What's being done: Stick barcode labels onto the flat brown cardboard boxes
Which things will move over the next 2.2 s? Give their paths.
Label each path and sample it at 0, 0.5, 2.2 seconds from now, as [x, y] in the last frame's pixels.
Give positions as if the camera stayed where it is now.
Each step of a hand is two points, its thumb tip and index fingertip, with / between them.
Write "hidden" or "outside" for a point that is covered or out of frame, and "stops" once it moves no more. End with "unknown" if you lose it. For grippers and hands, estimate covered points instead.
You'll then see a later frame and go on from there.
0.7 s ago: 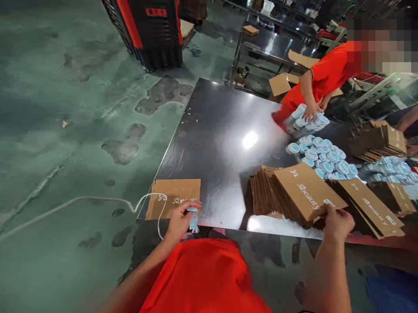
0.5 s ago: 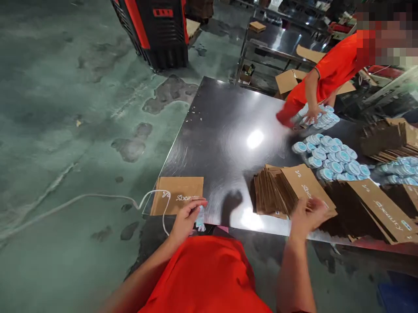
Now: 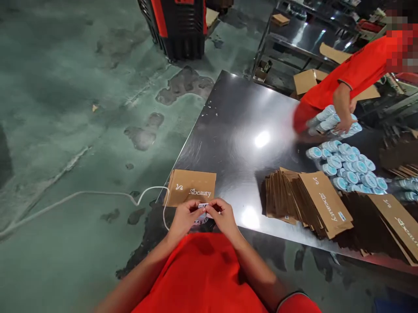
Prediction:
flat brown cardboard box: [192, 188] [192, 188] [332, 202]
light blue strip of barcode labels: [201, 215] [195, 205] [205, 215]
small white barcode label: [203, 205] [212, 184] [355, 219]
left hand: [206, 207]/[204, 209] [200, 200]/[197, 204] [211, 203]/[211, 204]
right hand: [207, 206]/[207, 209] [215, 184]/[214, 187] [347, 215]/[351, 222]

